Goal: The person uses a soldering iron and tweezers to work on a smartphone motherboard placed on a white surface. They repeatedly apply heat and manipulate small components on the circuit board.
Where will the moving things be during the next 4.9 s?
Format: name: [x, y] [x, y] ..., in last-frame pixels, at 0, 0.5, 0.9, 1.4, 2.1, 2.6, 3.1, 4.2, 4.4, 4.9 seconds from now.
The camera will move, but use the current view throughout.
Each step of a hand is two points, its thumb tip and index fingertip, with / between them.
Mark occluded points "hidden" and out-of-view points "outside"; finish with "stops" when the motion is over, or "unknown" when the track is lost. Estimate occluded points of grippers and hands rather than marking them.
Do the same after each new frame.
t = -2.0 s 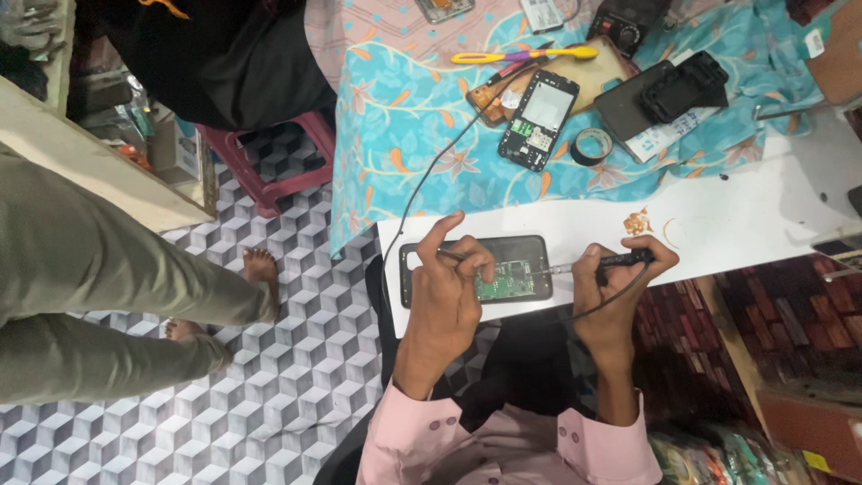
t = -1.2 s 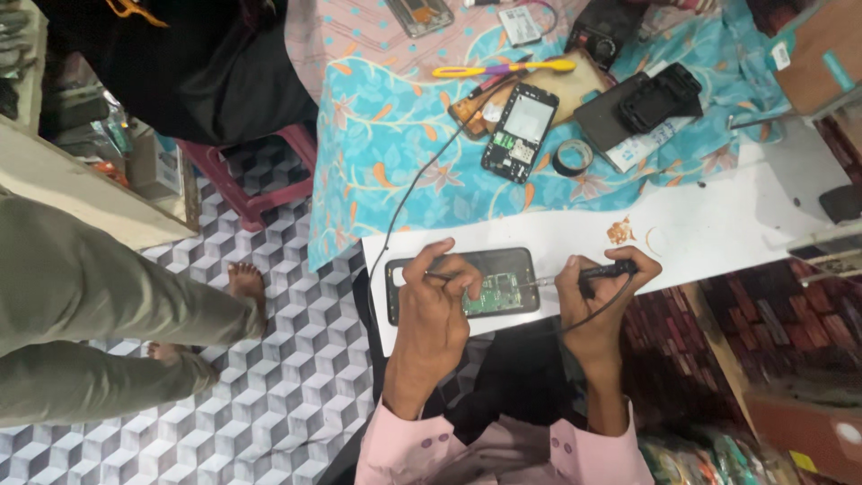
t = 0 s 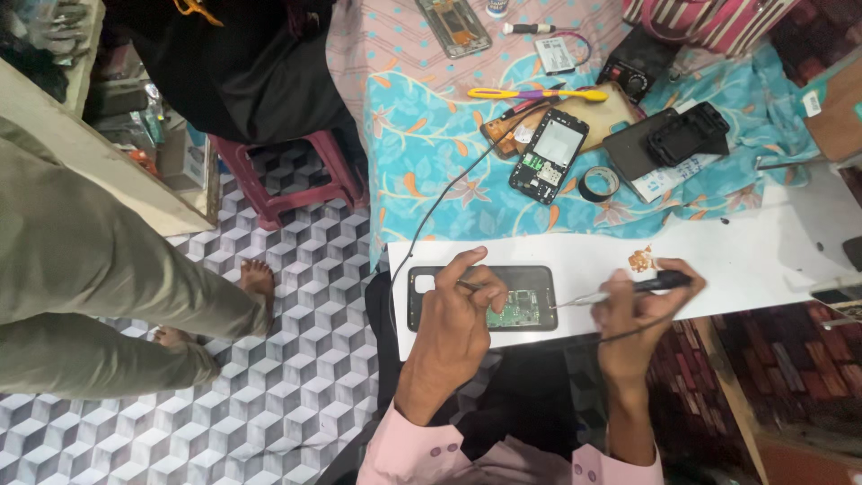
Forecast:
black corded soldering iron: [630, 287] [615, 277] [609, 285] [603, 287] [607, 291] [606, 293] [606, 288] [607, 292] [606, 292] [599, 289]
left hand: [483, 286]/[478, 246] [483, 284]/[477, 252] [486, 284]/[475, 257] [475, 285]/[470, 253] [482, 287]/[474, 261] [490, 287]/[477, 262] [491, 282]/[478, 263] [489, 283]/[476, 260] stops
right hand: [619, 273]/[662, 265] [602, 263]/[643, 253] [599, 271]/[637, 263] [597, 271]/[628, 259] [604, 275]/[634, 262] [603, 276]/[637, 265] [603, 276]/[637, 264] [597, 274]/[579, 303] [595, 278]/[575, 307] [589, 277]/[617, 271]

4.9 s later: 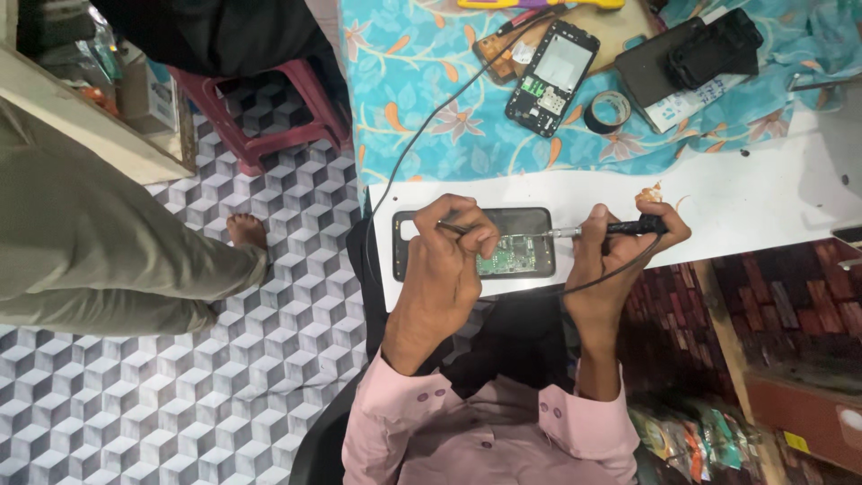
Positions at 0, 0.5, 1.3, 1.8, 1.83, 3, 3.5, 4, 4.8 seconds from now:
left hand: [477, 227]/[461, 200] [474, 222]/[461, 196] [485, 223]/[462, 200] [476, 227]/[459, 205] [477, 228]/[460, 205] [470, 230]/[457, 202] [467, 232]/[453, 211] stops
right hand: [595, 215]/[627, 207] [599, 202]/[633, 195] [598, 210]/[634, 203] [595, 223]/[572, 251] [594, 223]/[573, 251] [584, 224]/[567, 257] [594, 220]/[634, 209] [603, 221]/[650, 210] [600, 226]/[638, 225]

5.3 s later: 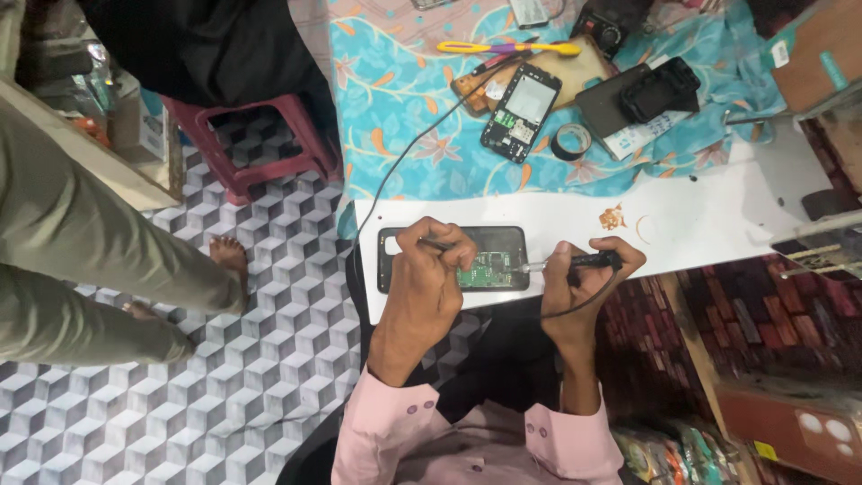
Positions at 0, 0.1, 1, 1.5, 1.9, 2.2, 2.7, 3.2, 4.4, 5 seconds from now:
black corded soldering iron: [572, 263] [570, 264] [575, 259] [602, 244] [618, 249] [667, 264] [631, 261] [575, 230] [521, 228] [520, 233]
right hand: [558, 252]/[593, 244] [556, 251]/[587, 243] [563, 233]/[592, 234] [609, 231]/[648, 240] [646, 255]/[681, 231] [697, 269]/[731, 257] [642, 263]/[696, 258] [587, 221]/[623, 197] [512, 226]/[533, 197] [505, 235]/[531, 199]

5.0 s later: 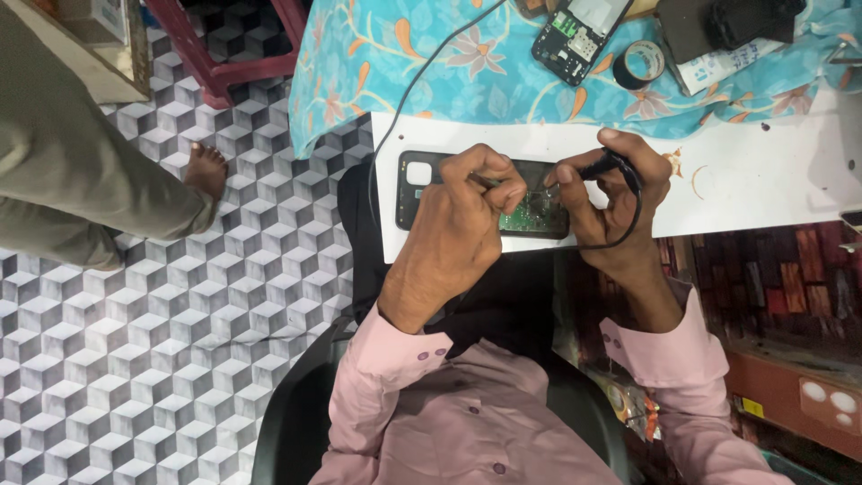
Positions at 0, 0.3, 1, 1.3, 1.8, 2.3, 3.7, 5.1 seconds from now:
black corded soldering iron: [583, 174] [586, 177] [582, 179] [581, 183] [579, 182] [595, 167] [605, 162] [608, 173]
right hand: [561, 175]/[609, 132] [562, 179]/[607, 144] [557, 179]/[602, 145] [559, 181]/[601, 148] [553, 179]/[597, 144] [566, 166]/[616, 121] [580, 156]/[624, 112] [586, 163]/[630, 132]

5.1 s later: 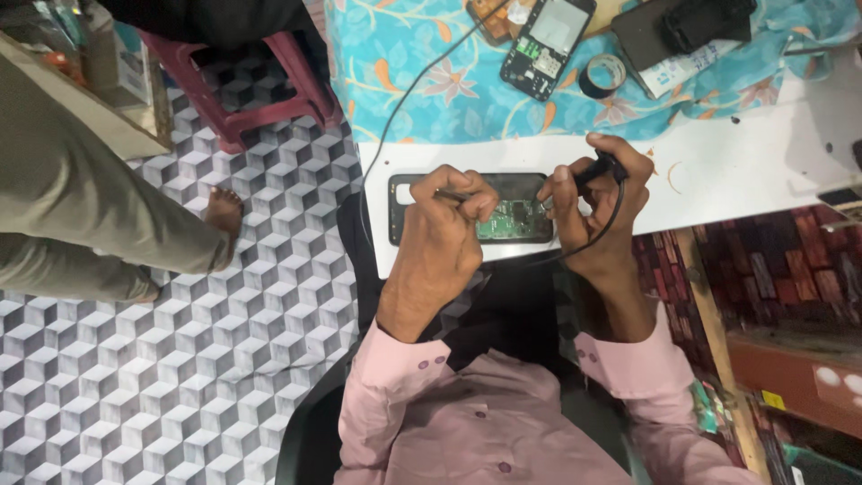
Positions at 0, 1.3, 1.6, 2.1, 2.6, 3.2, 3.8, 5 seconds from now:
black corded soldering iron: [582, 178] [608, 186] [609, 187] [602, 192] [601, 200] [614, 198] [602, 196] [610, 186]
left hand: [474, 195]/[458, 177] [460, 191]/[463, 148] [465, 187]/[457, 161] [472, 184]/[457, 164] [473, 185]/[456, 163] [475, 186]/[459, 167] stops
right hand: [560, 171]/[597, 138] [595, 171]/[645, 151] [594, 170]/[647, 152] [588, 179]/[638, 165] [584, 186]/[632, 174] [611, 178]/[656, 173] [585, 186]/[626, 170] [596, 166]/[641, 155]

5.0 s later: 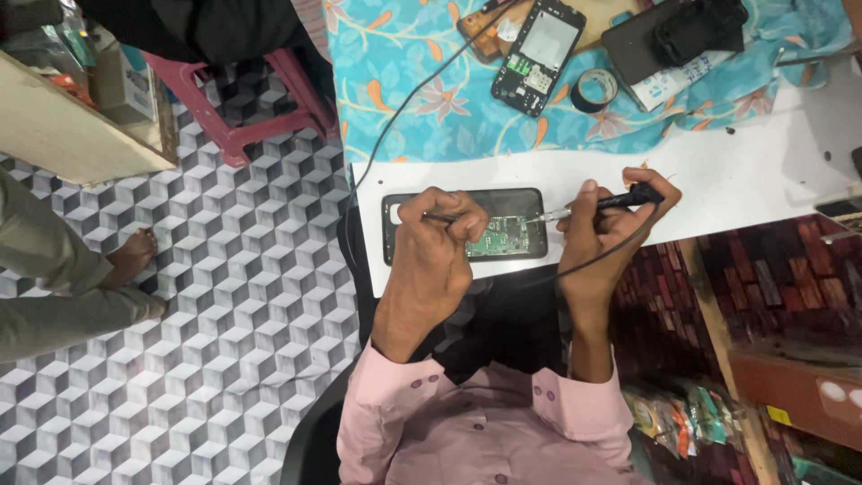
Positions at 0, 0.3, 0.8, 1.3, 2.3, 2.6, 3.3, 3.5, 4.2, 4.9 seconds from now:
right hand: [587, 184]/[632, 172] [597, 184]/[637, 170] [591, 183]/[625, 179] [568, 180]/[614, 165] [589, 182]/[625, 162] [593, 182]/[625, 159] [594, 187]/[640, 148] [597, 188]/[654, 144] [591, 192]/[664, 167] [585, 194]/[624, 182]

